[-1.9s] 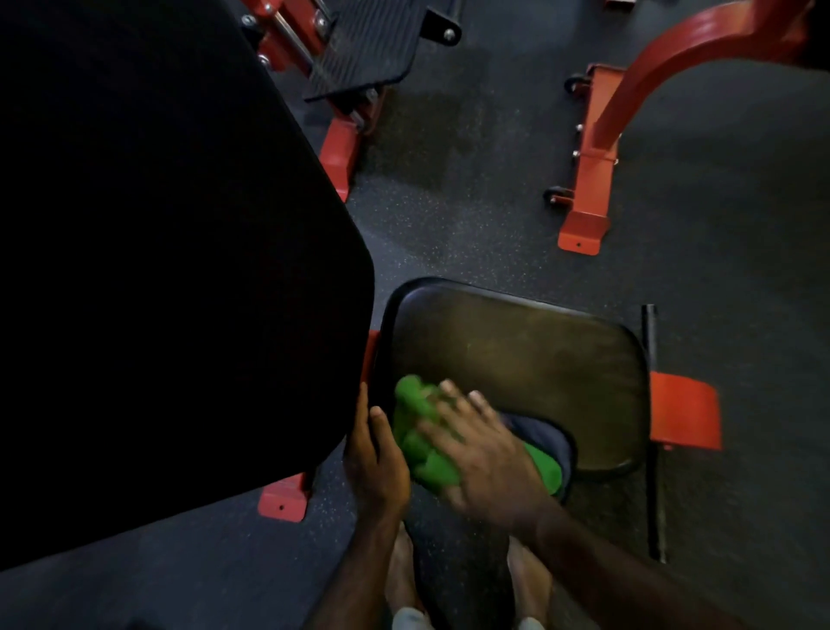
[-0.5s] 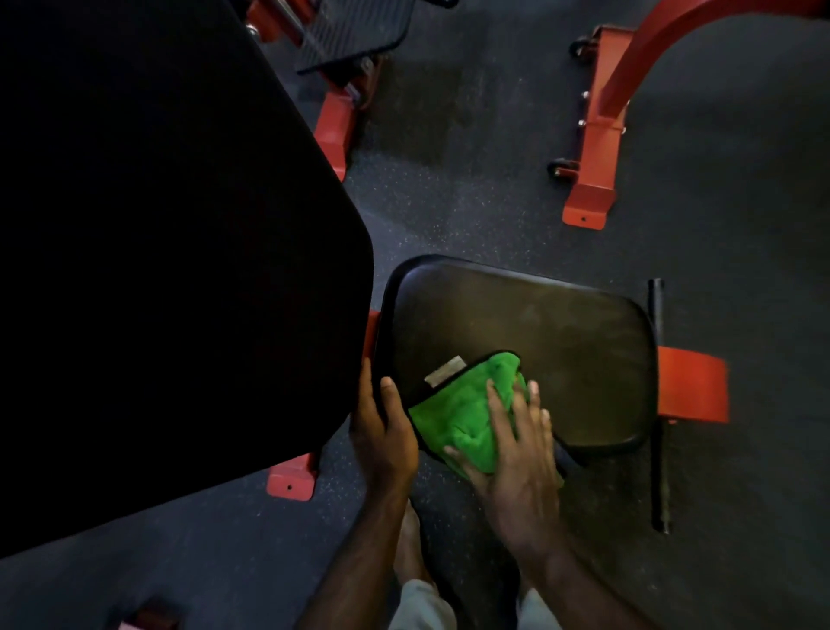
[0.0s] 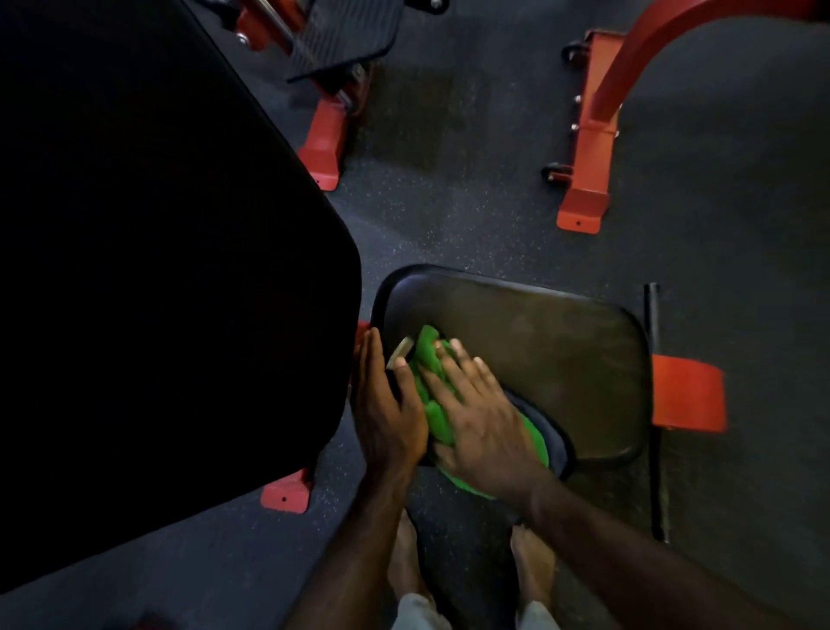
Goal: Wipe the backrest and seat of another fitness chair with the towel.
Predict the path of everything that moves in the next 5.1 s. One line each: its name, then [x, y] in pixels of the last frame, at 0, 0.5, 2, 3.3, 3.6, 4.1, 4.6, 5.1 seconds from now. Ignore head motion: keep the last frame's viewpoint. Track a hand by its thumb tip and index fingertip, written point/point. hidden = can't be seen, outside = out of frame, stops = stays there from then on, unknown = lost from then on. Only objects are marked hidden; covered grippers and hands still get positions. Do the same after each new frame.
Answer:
green towel with dark backing: [460, 413] [468, 329] [639, 389] [684, 456] hidden hidden hidden hidden
left hand: [397, 361]/[373, 334] [400, 329]/[376, 310] [605, 377]/[585, 332] [671, 345]/[637, 365] unknown
right hand: [430, 427]/[427, 357] [444, 331]/[469, 279] [630, 376]/[672, 372] [670, 481]/[655, 340] unknown

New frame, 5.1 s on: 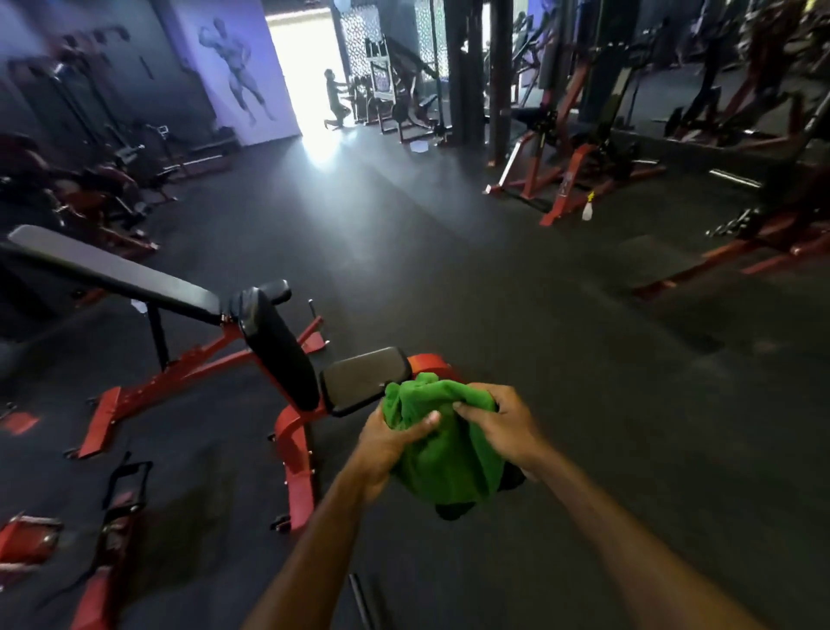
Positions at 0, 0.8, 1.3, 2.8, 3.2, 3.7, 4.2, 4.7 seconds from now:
green towel with dark backing: [446, 442] [352, 276] [299, 250] [240, 311] [241, 312] [237, 298] [243, 296] [250, 290]
left hand: [445, 422]/[429, 398] [328, 263]/[340, 263] [284, 247]/[295, 249] [221, 325]/[233, 321] [226, 317]/[233, 320] [225, 302]/[231, 307] [227, 291]/[236, 302] [234, 295]/[243, 298]
right hand: [456, 404]/[450, 405] [366, 251]/[360, 256] [298, 235]/[296, 238] [236, 319]/[230, 311] [238, 316]/[232, 312] [235, 305]/[234, 294] [241, 304]/[232, 298] [240, 287]/[246, 298]

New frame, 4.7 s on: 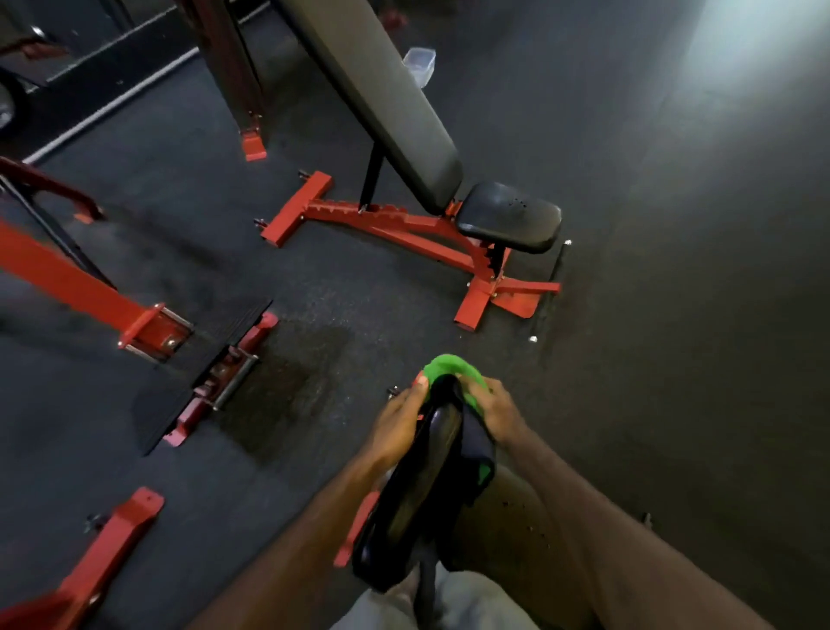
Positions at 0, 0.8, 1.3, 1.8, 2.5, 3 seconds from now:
green towel with dark backing: [460, 396] [454, 391] [460, 386] [462, 387] [480, 397] [427, 400]
left hand: [425, 385]/[438, 393] [424, 390]/[442, 399] [432, 388]/[438, 400] [436, 391]/[445, 413] [433, 396]/[447, 413] [401, 399]/[431, 413]
right hand: [449, 382]/[444, 395] [460, 393]/[448, 402] [462, 387]/[447, 394] [466, 382]/[453, 394] [474, 400]/[470, 392] [434, 419]/[447, 393]

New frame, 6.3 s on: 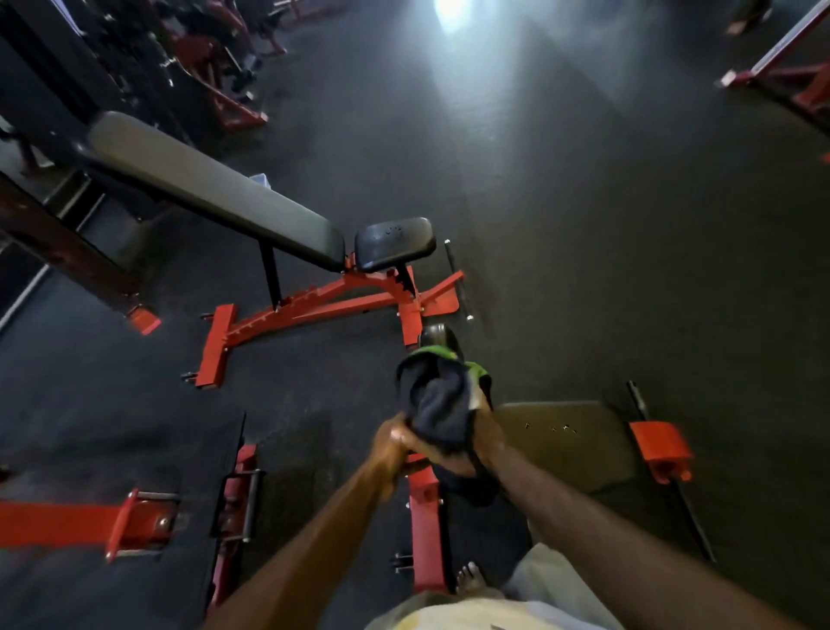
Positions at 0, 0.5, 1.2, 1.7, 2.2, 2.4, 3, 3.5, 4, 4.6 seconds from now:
green towel with dark backing: [441, 396] [416, 361] [480, 374] [611, 428] [604, 420] [581, 421] [583, 428] [591, 418] [607, 425] [593, 411]
left hand: [420, 424]/[430, 425] [405, 399]/[420, 405] [461, 365]/[438, 341] [552, 412]/[539, 403] [548, 432]/[524, 417] [534, 426]/[512, 415] [526, 423]/[504, 413] stops
right hand: [434, 398]/[438, 372] [438, 391]/[413, 352] [497, 396]/[487, 392] [591, 415]/[599, 428] [591, 425]/[603, 433] [569, 436]/[591, 419] [553, 436]/[553, 410] [580, 431]/[572, 397] [570, 420]/[582, 395] [576, 415]/[587, 397]

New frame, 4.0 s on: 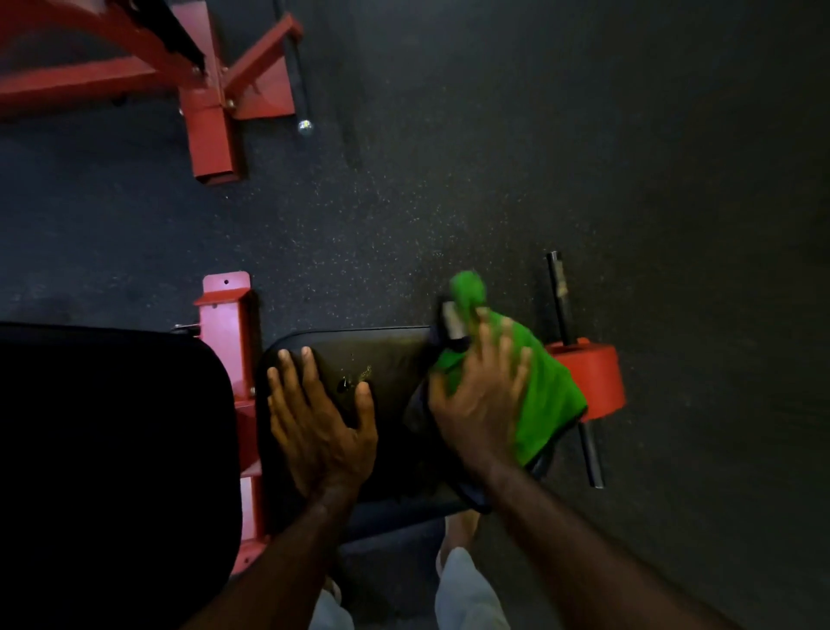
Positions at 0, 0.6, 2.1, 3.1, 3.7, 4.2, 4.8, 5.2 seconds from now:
green towel with dark backing: [506, 383] [484, 348] [494, 420] [448, 405] [363, 347] [317, 354] [341, 345] [378, 353]
left hand: [355, 384]/[299, 354] [353, 387]/[298, 357] [357, 385]/[298, 355] [276, 417]/[252, 396] [262, 430]/[250, 406] [265, 427]/[252, 403] [269, 425]/[253, 403] [324, 392]/[305, 371]
right hand: [436, 371]/[468, 314] [451, 357]/[480, 314] [447, 455]/[493, 400] [394, 428]/[427, 371] [323, 361]/[349, 317] [286, 399]/[275, 348] [291, 387]/[304, 344] [369, 398]/[360, 342]

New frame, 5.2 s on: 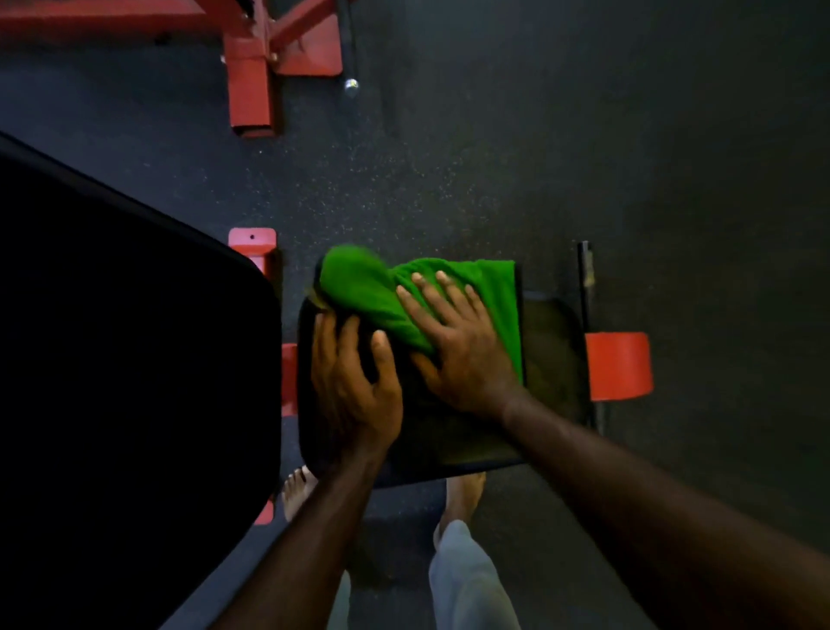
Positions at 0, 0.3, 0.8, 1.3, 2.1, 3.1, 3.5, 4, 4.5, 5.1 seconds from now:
green towel with dark backing: [425, 305] [492, 307] [564, 340] [478, 364] [395, 372] [354, 458] [368, 454] [476, 444] [463, 401] [384, 392]
left hand: [373, 334]/[352, 314] [439, 323]/[425, 295] [453, 350]/[443, 316] [398, 386]/[378, 352] [337, 422]/[298, 406] [317, 534]/[303, 524] [308, 532]/[313, 513] [327, 485]/[305, 481] [339, 480]/[306, 480] [326, 470]/[293, 466]
right hand: [413, 348]/[408, 293] [460, 342]/[470, 295] [552, 363]/[590, 331] [430, 401]/[442, 339] [387, 413]/[351, 362] [375, 510]/[326, 499] [392, 487]/[334, 476] [502, 485]/[431, 476] [461, 439]/[443, 373] [390, 407]/[347, 361]

